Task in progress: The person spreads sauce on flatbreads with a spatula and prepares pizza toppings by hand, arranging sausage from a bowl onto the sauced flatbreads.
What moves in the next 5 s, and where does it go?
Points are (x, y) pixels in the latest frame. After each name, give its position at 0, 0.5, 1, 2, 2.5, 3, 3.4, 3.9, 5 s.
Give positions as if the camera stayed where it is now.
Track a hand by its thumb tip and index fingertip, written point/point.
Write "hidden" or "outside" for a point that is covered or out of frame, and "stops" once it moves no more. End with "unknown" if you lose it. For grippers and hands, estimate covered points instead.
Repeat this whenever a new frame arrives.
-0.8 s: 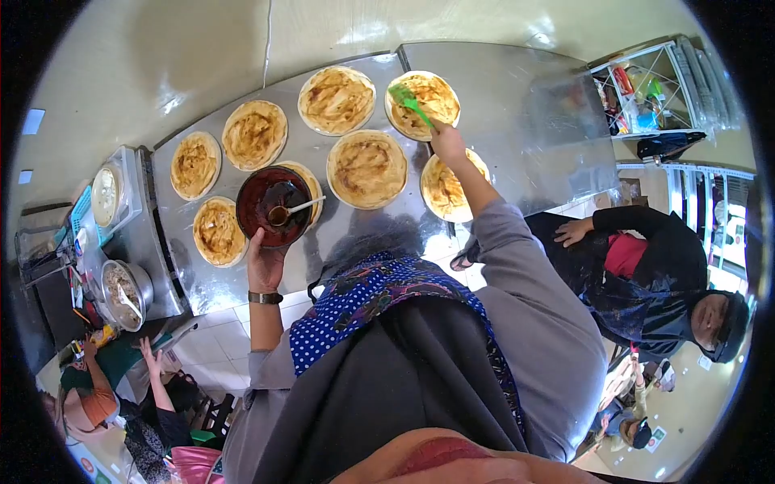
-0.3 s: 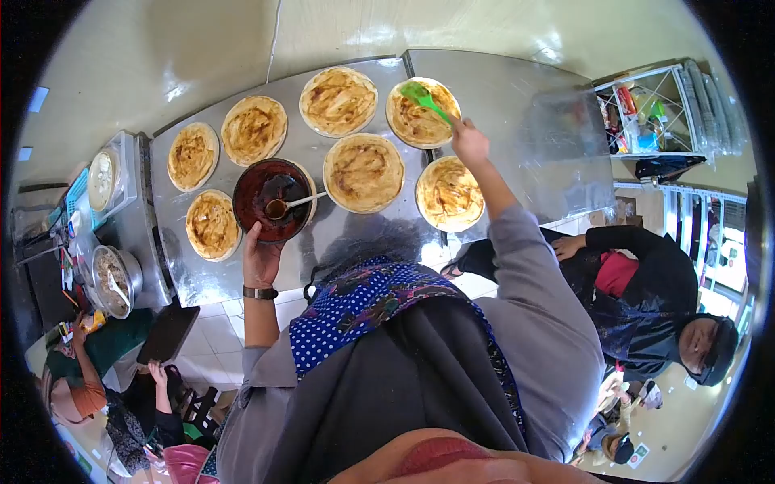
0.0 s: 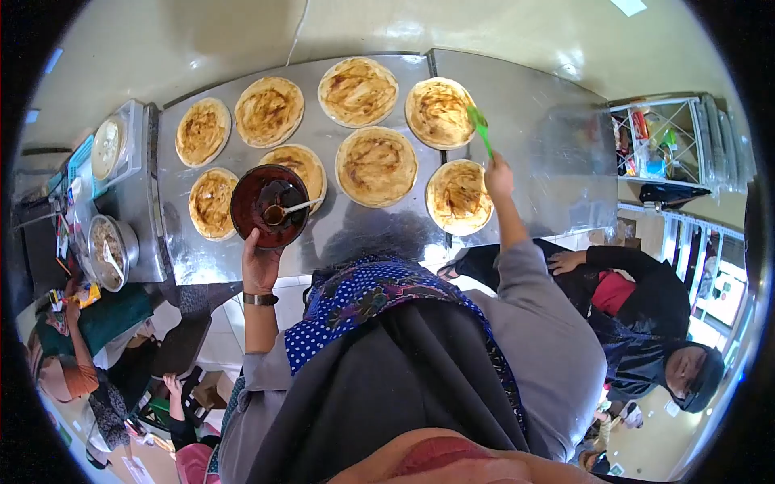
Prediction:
dark red sauce bowl with small ladle: (270, 206) (249, 239) (213, 312) (196, 403) (183, 425) (170, 435) (166, 442) (142, 425) (135, 416)
green spatula: (483, 132) (425, 145) (330, 158) (166, 366) (169, 412) (176, 432) (172, 432) (145, 417) (135, 419)
left hand: (254, 230)/(260, 211) (226, 274)/(235, 254) (200, 347)/(208, 333) (201, 432)/(199, 420) (183, 444)/(181, 436) (168, 449)/(166, 443) (165, 456)/(164, 450) (143, 443)/(142, 436) (160, 423)/(163, 420)
right hand: (491, 161)/(493, 150) (439, 182)/(443, 172) (352, 189)/(345, 184) (160, 406)/(165, 405) (157, 432)/(157, 433) (156, 445)/(157, 447) (146, 442)/(147, 440) (135, 430)/(134, 429) (154, 395)/(156, 392)

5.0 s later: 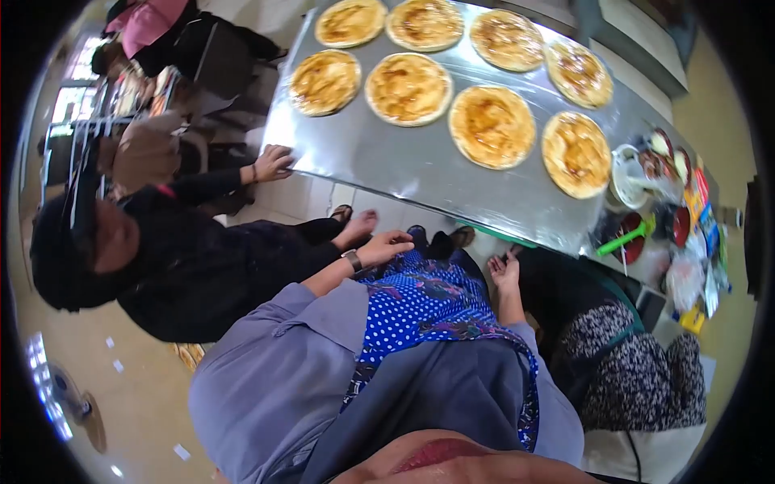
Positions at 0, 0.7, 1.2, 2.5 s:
green tub of sliced sausage: (503, 237) (494, 245) (479, 288) (454, 318)
left hand: (411, 247)/(413, 240) (374, 299)/(378, 289) (401, 319)/(400, 307) (409, 284)/(399, 283)
right hand: (510, 251)/(502, 251) (497, 259)/(498, 260) (501, 327)/(500, 323) (520, 331)/(519, 328)

